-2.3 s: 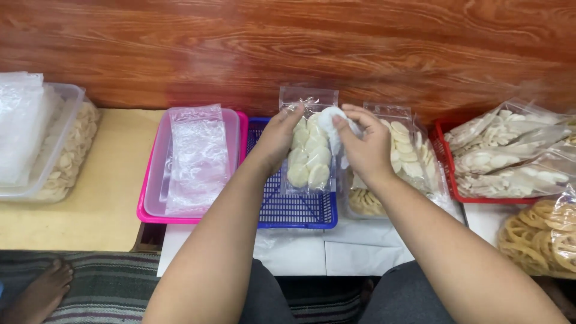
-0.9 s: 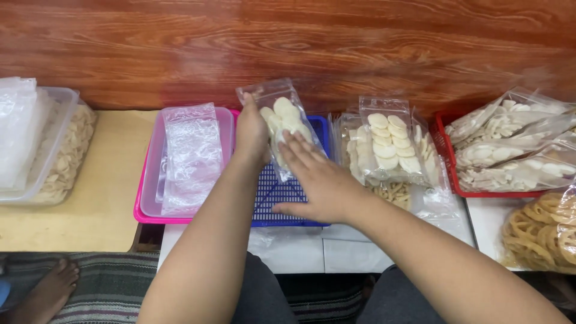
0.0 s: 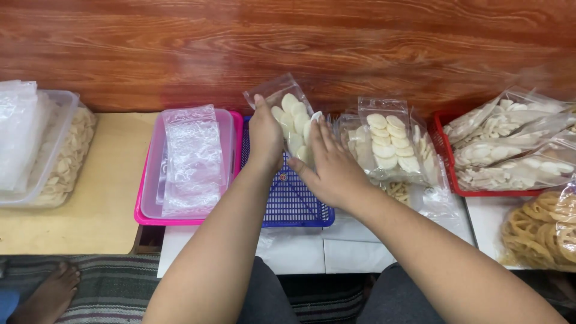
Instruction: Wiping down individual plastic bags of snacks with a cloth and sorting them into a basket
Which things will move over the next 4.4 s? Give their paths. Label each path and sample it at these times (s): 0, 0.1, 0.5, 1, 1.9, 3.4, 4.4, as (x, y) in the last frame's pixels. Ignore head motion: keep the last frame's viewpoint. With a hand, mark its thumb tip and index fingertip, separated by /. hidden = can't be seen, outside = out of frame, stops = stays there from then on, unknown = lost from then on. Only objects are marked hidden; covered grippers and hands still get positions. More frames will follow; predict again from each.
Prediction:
clear zip bag of round white chips: (292, 121) (299, 129) (314, 134) (293, 160) (301, 170) stops
small white wiping cloth: (316, 118) (318, 112) (302, 115) (311, 131) (332, 156) stops
left hand: (257, 90)/(280, 100) (273, 91)/(297, 99) (294, 97)/(309, 115) (302, 117)/(301, 140) (319, 145)/(309, 154) (316, 140)/(306, 150) (316, 139)/(306, 149)
right hand: (288, 155)/(315, 124) (292, 149)/(316, 117) (277, 163)/(300, 122) (314, 136)/(309, 127) (325, 131)/(314, 135) (323, 133)/(312, 137) (322, 137)/(311, 132)

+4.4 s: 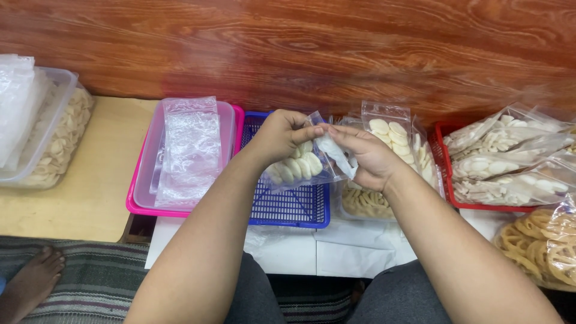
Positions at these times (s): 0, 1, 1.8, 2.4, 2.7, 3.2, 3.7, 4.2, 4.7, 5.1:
small white wiping cloth: (336, 151) (333, 145) (338, 146) (328, 144) (329, 142) (329, 144) (331, 146) (343, 142) (353, 138) (351, 125)
left hand: (326, 132)/(314, 142) (325, 122)/(314, 137) (329, 125)/(318, 138) (322, 120)/(312, 134) (322, 116)/(313, 132) (322, 117)/(313, 131) (324, 121)/(314, 135) (326, 123)/(315, 137) (330, 131)/(320, 141) (330, 121)/(320, 139)
right hand: (332, 130)/(321, 124) (330, 121)/(323, 124) (333, 123)/(322, 127) (327, 138)/(321, 131) (329, 128)/(322, 124) (335, 129)/(324, 130) (336, 138)/(322, 135) (336, 140)/(327, 130) (343, 141)/(336, 128) (334, 135)/(338, 110)

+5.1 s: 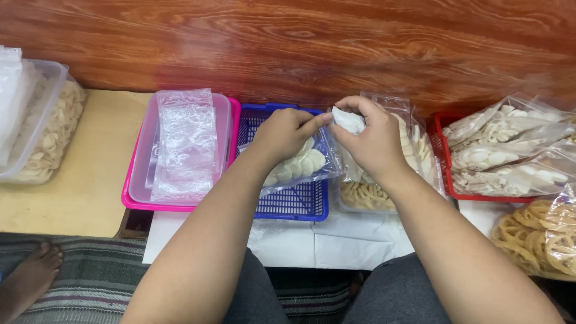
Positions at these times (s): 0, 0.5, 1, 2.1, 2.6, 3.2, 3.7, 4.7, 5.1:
clear zip bag of round white chips: (297, 160) (296, 156) (295, 161) (294, 163) (289, 161) (284, 161) (288, 158) (308, 145) (320, 155)
small white wiping cloth: (348, 121) (338, 124) (342, 145) (343, 146) (350, 163) (341, 161) (350, 152) (328, 93) (339, 86)
left hand: (327, 116)/(317, 134) (317, 105)/(312, 120) (320, 115)/(324, 124) (326, 131)/(326, 131) (322, 126)/(322, 130) (317, 124)/(319, 128) (315, 118)/(316, 122) (303, 87)/(310, 92) (327, 98)/(333, 101)
right hand: (331, 130)/(335, 105) (334, 126)/(331, 115) (343, 137)/(336, 129) (336, 144)/(339, 136) (341, 164)/(340, 155) (336, 165)/(332, 156) (345, 154)/(343, 146) (318, 117)/(329, 89) (330, 110)/(341, 85)

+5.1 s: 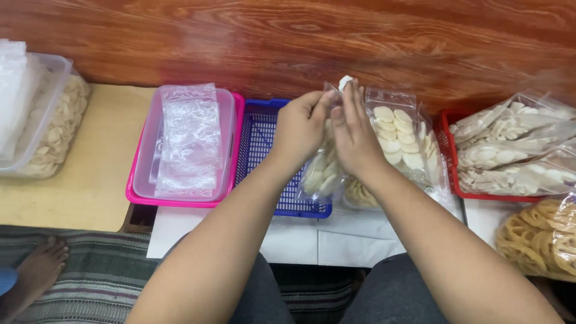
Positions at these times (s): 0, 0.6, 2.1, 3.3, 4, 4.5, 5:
clear zip bag of round white chips: (326, 153) (318, 141) (303, 123) (308, 107) (301, 116) (304, 103) (321, 121)
small white wiping cloth: (346, 83) (338, 90) (313, 105) (351, 148) (338, 108) (330, 106) (322, 104)
left hand: (333, 95)/(339, 98) (319, 82)/(329, 88) (273, 80)/(278, 82) (307, 88)/(274, 71) (293, 84)/(294, 87) (283, 75)/(303, 80) (302, 92)/(328, 91)
right hand: (336, 107)/(348, 82) (331, 107)/(331, 89) (322, 167)/(311, 108) (335, 115)/(333, 101) (341, 122)/(334, 100) (303, 141)/(309, 99) (303, 149)/(318, 108)

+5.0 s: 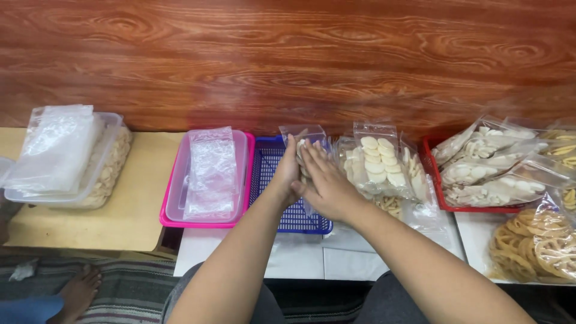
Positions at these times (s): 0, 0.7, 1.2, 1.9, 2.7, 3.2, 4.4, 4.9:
clear zip bag of round white chips: (306, 155) (299, 154) (319, 168) (297, 181) (310, 195) (315, 182) (296, 167) (288, 173)
small white wiping cloth: (302, 143) (315, 145) (325, 146) (308, 165) (305, 151) (319, 141) hidden (299, 169)
left hand: (287, 134)/(310, 131) (271, 125)/(292, 122) (291, 134)/(313, 133) (275, 158)/(291, 152) (288, 162)/(314, 163) (290, 158)/(315, 161) (264, 151)/(289, 153) (249, 155)/(268, 149)
right hand: (288, 179)/(301, 146) (290, 200)/(298, 155) (310, 185)/(324, 149) (301, 213)/(307, 170) (294, 194)/(303, 155) (309, 172)/(317, 144) (284, 216)/(293, 170) (288, 218)/(294, 175)

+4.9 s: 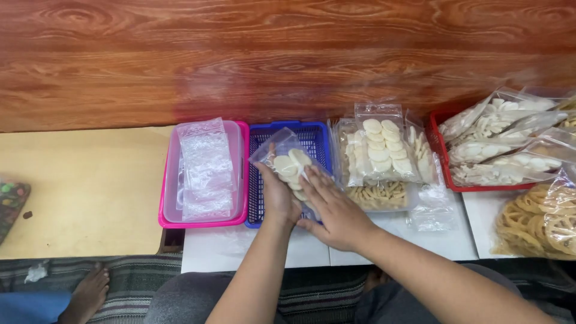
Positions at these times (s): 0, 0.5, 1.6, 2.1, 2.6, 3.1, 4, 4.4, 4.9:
clear zip bag of round white chips: (292, 173) (296, 171) (303, 172) (304, 173) (316, 173) (320, 176) (313, 173) (312, 172) (298, 176)
small white wiping cloth: (304, 171) (317, 164) (315, 163) (314, 162) (312, 168) (315, 158) (309, 165) (314, 164) (316, 160)
left hand: (251, 159)/(270, 148) (254, 163)/(276, 148) (272, 165)/(291, 144) (275, 167)/(295, 148) (294, 174)/(320, 169) (297, 166)/(326, 165) (289, 170)/(318, 168) (289, 168)/(322, 167) (264, 164)/(295, 158)
right hand: (296, 223)/(300, 176) (301, 206)/(313, 166) (310, 207)/(312, 168) (307, 209)/(311, 171) (308, 215)/(313, 172) (308, 207)/(314, 164) (300, 219)/(306, 173) (305, 212)/(314, 171) (300, 204)/(314, 165)

